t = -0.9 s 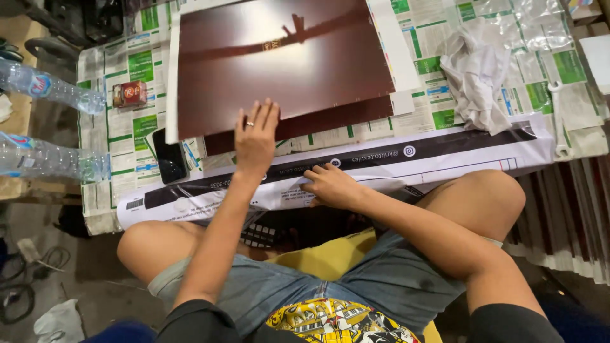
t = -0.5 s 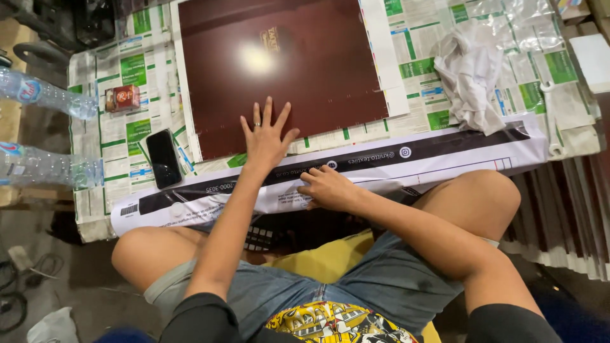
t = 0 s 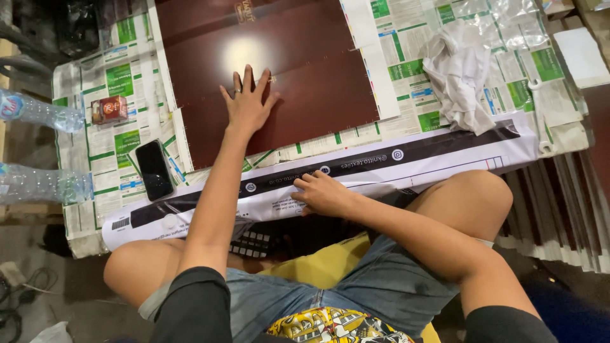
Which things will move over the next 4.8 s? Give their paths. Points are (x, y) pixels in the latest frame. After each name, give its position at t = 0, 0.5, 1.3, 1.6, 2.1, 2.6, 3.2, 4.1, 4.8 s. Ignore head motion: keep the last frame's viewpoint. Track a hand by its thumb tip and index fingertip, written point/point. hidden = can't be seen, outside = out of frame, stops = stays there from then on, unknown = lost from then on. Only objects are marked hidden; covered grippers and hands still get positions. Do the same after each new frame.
maroon printed sheet with gold logo: (250, 21) (247, 16) (193, 11) hidden hidden hidden hidden hidden hidden
maroon printed sheet with gold logo: (278, 100) (278, 100) (263, 78) (263, 76) (259, 73) (256, 33) (258, 29) outside outside
maroon printed sheet with gold logo: hidden hidden hidden (291, 142) (291, 142) (291, 142) (291, 142) (291, 142) (150, 109)
left hand: (278, 95)/(266, 70) (277, 79)/(261, 52) (284, 150)/(284, 117) (271, 140)/(279, 118) (294, 151)/(285, 122) (288, 105)/(276, 78) (285, 76)/(272, 52) (264, 181)/(246, 151) (272, 172)/(259, 154)
right hand: (304, 217)/(297, 199) (305, 216)/(295, 197) (305, 213)/(295, 197) (306, 214)/(295, 197) (307, 214)/(296, 197) (308, 215)/(298, 198) (310, 218)/(301, 200) (277, 67)/(281, 35) (298, 135)/(278, 115)

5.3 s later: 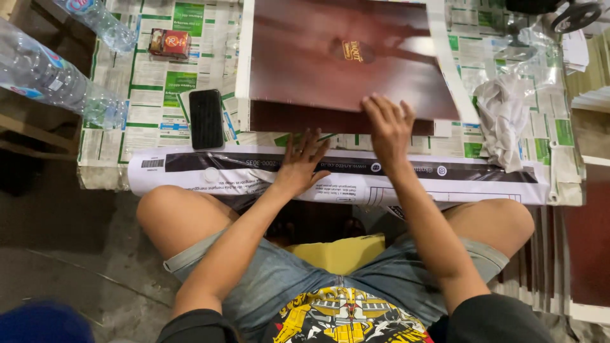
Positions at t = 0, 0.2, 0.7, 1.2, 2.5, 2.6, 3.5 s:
maroon printed sheet with gold logo: (349, 52) (349, 54) (345, 27) (337, 5) hidden hidden hidden
maroon printed sheet with gold logo: (329, 120) (329, 120) (329, 120) (329, 120) (333, 59) (333, 58) (339, 26)
right hand: (373, 114)/(363, 100) (352, 138)/(355, 113) (352, 99)/(361, 70) (350, 72)/(359, 44) (360, 128)/(362, 109) (352, 140)/(356, 115) (351, 92)/(363, 61)

